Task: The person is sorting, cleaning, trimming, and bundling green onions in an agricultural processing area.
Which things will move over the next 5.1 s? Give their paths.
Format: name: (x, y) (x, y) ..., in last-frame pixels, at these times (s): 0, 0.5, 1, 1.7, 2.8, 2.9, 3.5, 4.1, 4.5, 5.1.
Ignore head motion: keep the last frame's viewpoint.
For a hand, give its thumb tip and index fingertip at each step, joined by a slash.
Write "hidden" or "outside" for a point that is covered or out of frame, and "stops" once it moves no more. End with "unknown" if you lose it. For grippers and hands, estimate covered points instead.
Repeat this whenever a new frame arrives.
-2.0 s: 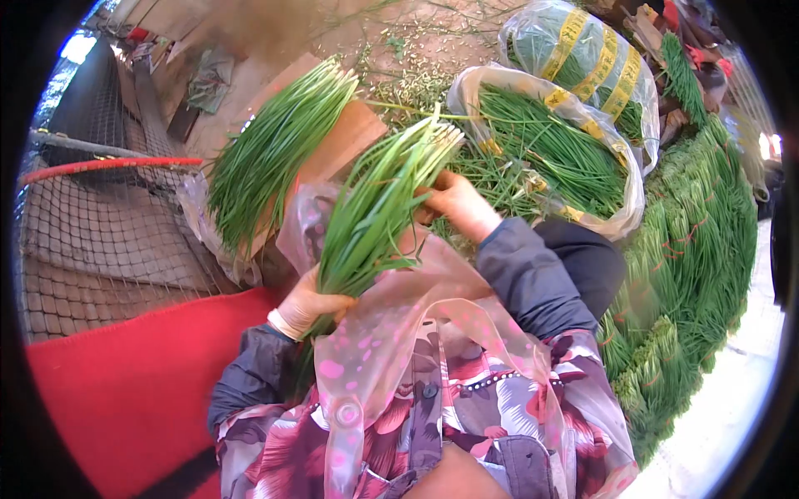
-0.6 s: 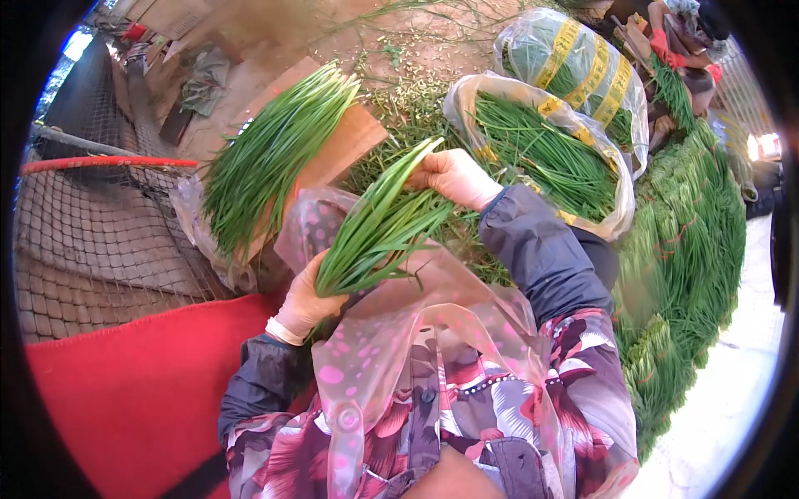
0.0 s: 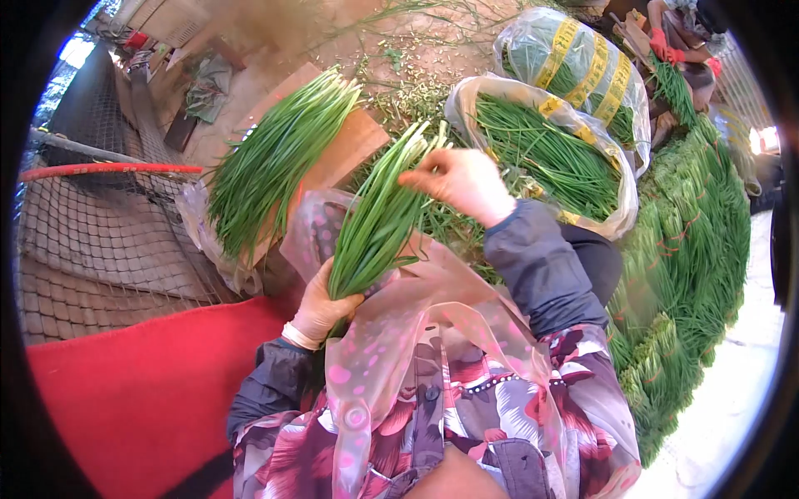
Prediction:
bunch of green onions: (377, 221) (380, 216) (361, 231) (367, 242) (395, 275) (402, 281) (369, 246) (368, 215) (385, 219) (388, 235)
left hand: (363, 297)/(354, 256) (361, 290)/(348, 247) (332, 309)/(325, 262) (311, 286)/(323, 250) (317, 292)/(332, 260) (322, 299)/(339, 267) (328, 308)/(332, 281) (354, 305)/(355, 302) (365, 307)/(367, 286) (360, 311)/(362, 278)
right hand: (407, 188)/(430, 183) (403, 194)/(411, 199) (502, 152)/(502, 154) (410, 215)/(402, 203) (427, 257)/(428, 263) (447, 256)/(446, 265) (558, 164)/(546, 157) (549, 129)/(536, 136) (439, 203)/(444, 189) (431, 175)/(434, 166)

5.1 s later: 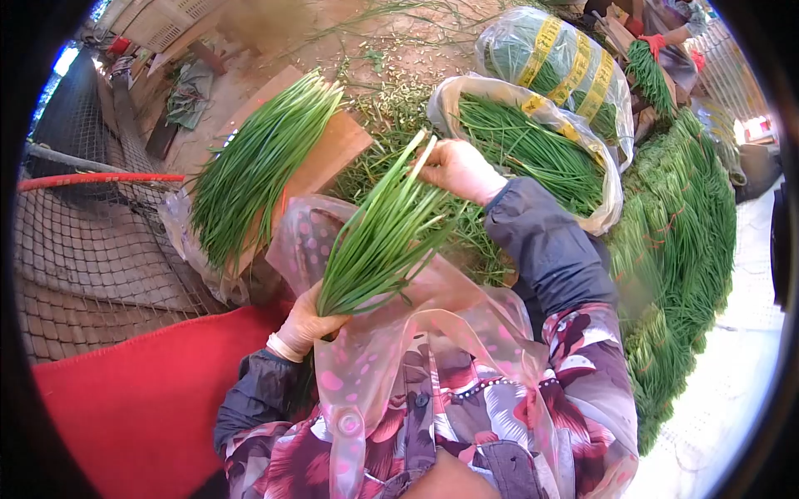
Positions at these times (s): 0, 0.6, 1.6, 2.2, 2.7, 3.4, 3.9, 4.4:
bunch of green onions: (375, 237) (341, 210) (390, 220) (378, 217) (399, 235) (403, 245) (354, 239) (367, 225)
left hand: (349, 316)/(349, 282) (341, 294)/(345, 282) (400, 288)/(406, 266) (394, 284)/(391, 247) (392, 273)/(399, 254) (400, 307)/(402, 254) (361, 308)/(359, 260) (372, 290)/(359, 247)
right hand: (417, 175)/(419, 166) (441, 212)/(425, 209) (433, 175)/(442, 130) (436, 167)/(433, 144) (426, 212)/(418, 160) (463, 155)/(464, 155) (438, 188)/(446, 179) (421, 205)/(424, 207)

